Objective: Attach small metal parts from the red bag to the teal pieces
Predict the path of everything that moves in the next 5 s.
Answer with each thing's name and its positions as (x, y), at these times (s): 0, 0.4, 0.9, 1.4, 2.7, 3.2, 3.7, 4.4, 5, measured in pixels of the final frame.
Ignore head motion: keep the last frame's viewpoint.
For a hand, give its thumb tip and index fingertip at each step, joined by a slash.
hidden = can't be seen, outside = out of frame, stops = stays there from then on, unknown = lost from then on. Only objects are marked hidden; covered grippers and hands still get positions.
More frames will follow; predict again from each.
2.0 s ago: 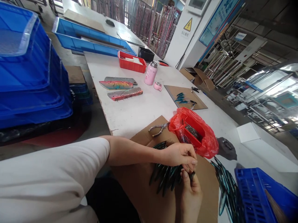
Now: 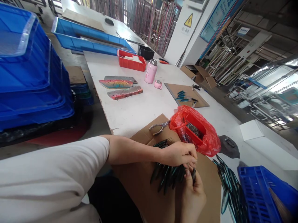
teal fishing lure: (194, 175) (196, 177) (195, 175) (195, 172) (200, 187) hidden hidden hidden hidden
teal fishing lure: hidden hidden hidden hidden hidden (201, 175) (194, 170) stops
left hand: (197, 161)/(194, 160) (199, 165)/(194, 161) (199, 165)/(193, 162) (196, 157)/(194, 153) (199, 132)/(199, 134) unknown

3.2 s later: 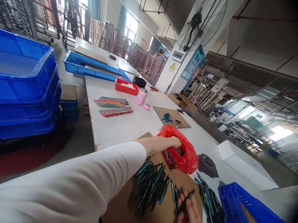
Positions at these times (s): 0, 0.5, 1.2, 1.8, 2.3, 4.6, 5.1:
teal fishing lure: (186, 201) (178, 194) (177, 192) (177, 192) (176, 191) (179, 203) (179, 203)
right hand: (188, 200)/(190, 193) (179, 195)/(181, 188) (174, 192)/(175, 184) (172, 191)/(173, 184) (171, 192)/(173, 184) unknown

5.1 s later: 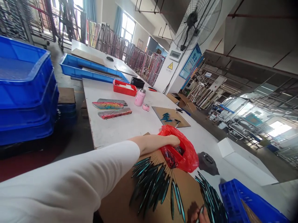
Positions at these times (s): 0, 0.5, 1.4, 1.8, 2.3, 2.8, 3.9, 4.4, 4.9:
teal fishing lure: hidden (181, 201) (173, 184) (172, 184) (172, 185) (178, 188) (178, 201) hidden hidden

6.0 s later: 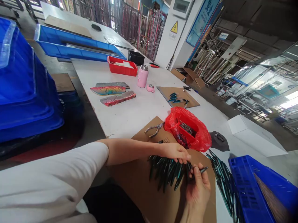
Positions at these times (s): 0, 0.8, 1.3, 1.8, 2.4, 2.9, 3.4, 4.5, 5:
teal fishing lure: (200, 172) (189, 164) (187, 163) (186, 163) (185, 163) (187, 163) (202, 172) (195, 179) hidden
left hand: (190, 158)/(189, 163) (191, 155)/(189, 153) (191, 155)/(189, 153) (191, 156)/(189, 154) (190, 157)/(187, 155) (188, 153)/(187, 152) (188, 146)/(187, 144) (183, 134)/(185, 135) unknown
right hand: (196, 169)/(200, 165) (186, 165)/(187, 159) (183, 164)/(185, 158) unknown

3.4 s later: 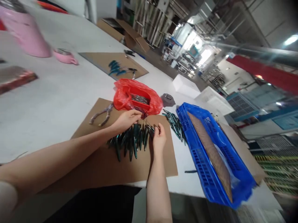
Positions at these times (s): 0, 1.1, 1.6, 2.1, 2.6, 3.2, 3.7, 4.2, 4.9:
teal fishing lure: (157, 130) (154, 137) hidden hidden hidden hidden hidden hidden hidden
teal fishing lure: hidden hidden (148, 131) (150, 131) (142, 128) (140, 129) stops
left hand: (142, 117)/(142, 115) (134, 108)/(137, 108) unknown

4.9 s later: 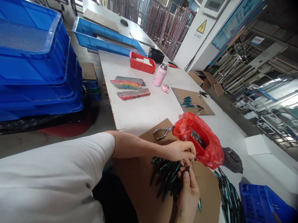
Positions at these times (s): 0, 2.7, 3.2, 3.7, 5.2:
teal fishing lure: (187, 170) (196, 191) stops
pile of teal lure bodies: (229, 198) (229, 198) (226, 195) hidden (224, 208)

